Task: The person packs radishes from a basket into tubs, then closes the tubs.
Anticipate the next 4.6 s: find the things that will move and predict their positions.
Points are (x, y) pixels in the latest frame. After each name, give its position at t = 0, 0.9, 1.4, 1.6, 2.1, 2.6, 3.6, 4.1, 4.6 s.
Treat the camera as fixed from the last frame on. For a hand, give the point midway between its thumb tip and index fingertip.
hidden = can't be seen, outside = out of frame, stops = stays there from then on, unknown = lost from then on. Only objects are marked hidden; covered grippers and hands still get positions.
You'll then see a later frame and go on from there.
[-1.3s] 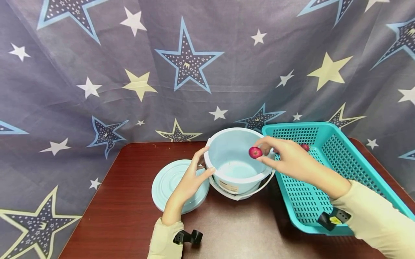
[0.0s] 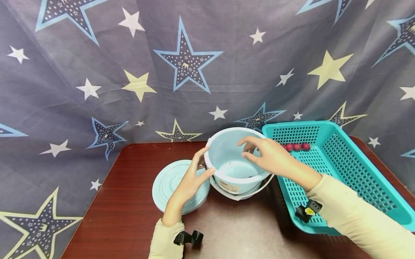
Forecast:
red radish: (306, 147) (306, 147) (306, 147) (306, 147) (306, 147) (305, 147) (304, 147) (305, 141) (308, 138)
right hand: (235, 150) (273, 133) (289, 134) (293, 136) (300, 142) (301, 146) (299, 148) (299, 141) (301, 138)

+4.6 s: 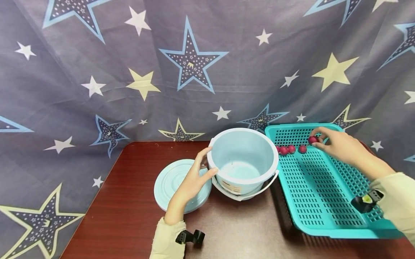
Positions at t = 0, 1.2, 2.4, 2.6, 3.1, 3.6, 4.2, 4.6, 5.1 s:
red radish: (313, 140) (284, 148) (243, 163) (242, 167) (241, 168) (234, 170) (226, 173) stops
right hand: (305, 140) (276, 149) (237, 165) (236, 169) (235, 169) (237, 162) (257, 142) (274, 137) (288, 136)

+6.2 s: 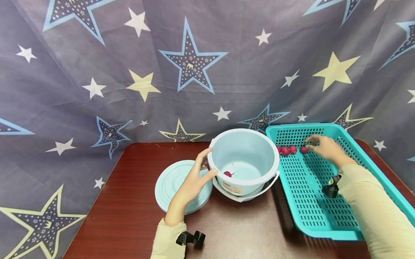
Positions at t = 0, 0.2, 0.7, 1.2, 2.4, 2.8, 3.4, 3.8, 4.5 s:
red radish: (304, 150) (304, 150) (303, 149) (301, 149) (307, 147) (306, 145) (299, 146) (291, 146) (260, 154)
right hand: (300, 144) (300, 146) (297, 148) (296, 150) (300, 147) (298, 145) (294, 144) (285, 145) (253, 154)

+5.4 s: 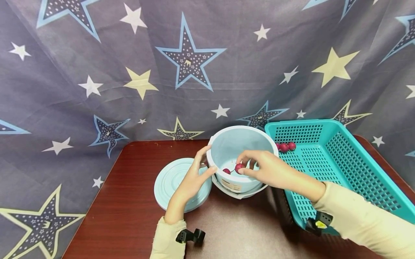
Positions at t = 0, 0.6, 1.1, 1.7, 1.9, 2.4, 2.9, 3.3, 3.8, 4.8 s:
right hand: (233, 168) (235, 164) (255, 143) (278, 134) (281, 133) (286, 135) (290, 138) (290, 143) stops

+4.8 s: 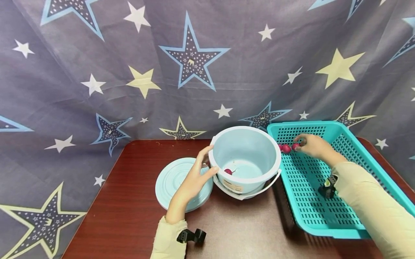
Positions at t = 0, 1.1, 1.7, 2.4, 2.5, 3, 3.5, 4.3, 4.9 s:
red radish: (296, 147) (296, 143) (286, 145) (266, 151) (262, 152) (251, 163) (247, 175) hidden hidden
right hand: (289, 145) (289, 142) (281, 144) (260, 151) (257, 152) (245, 163) (244, 166) (270, 140) (282, 135)

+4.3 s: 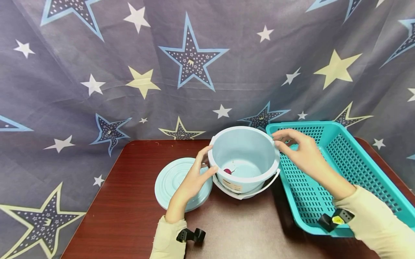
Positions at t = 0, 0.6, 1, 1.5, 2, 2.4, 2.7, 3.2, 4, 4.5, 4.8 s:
red radish: (285, 149) (285, 149) (285, 149) (285, 149) (284, 147) (284, 148) (284, 147) (288, 146) (293, 143) (288, 144) (278, 148)
right hand: (269, 139) (281, 135) (283, 140) (281, 147) (279, 148) (279, 147) (278, 148) (282, 147) (287, 143) (282, 145) (273, 149)

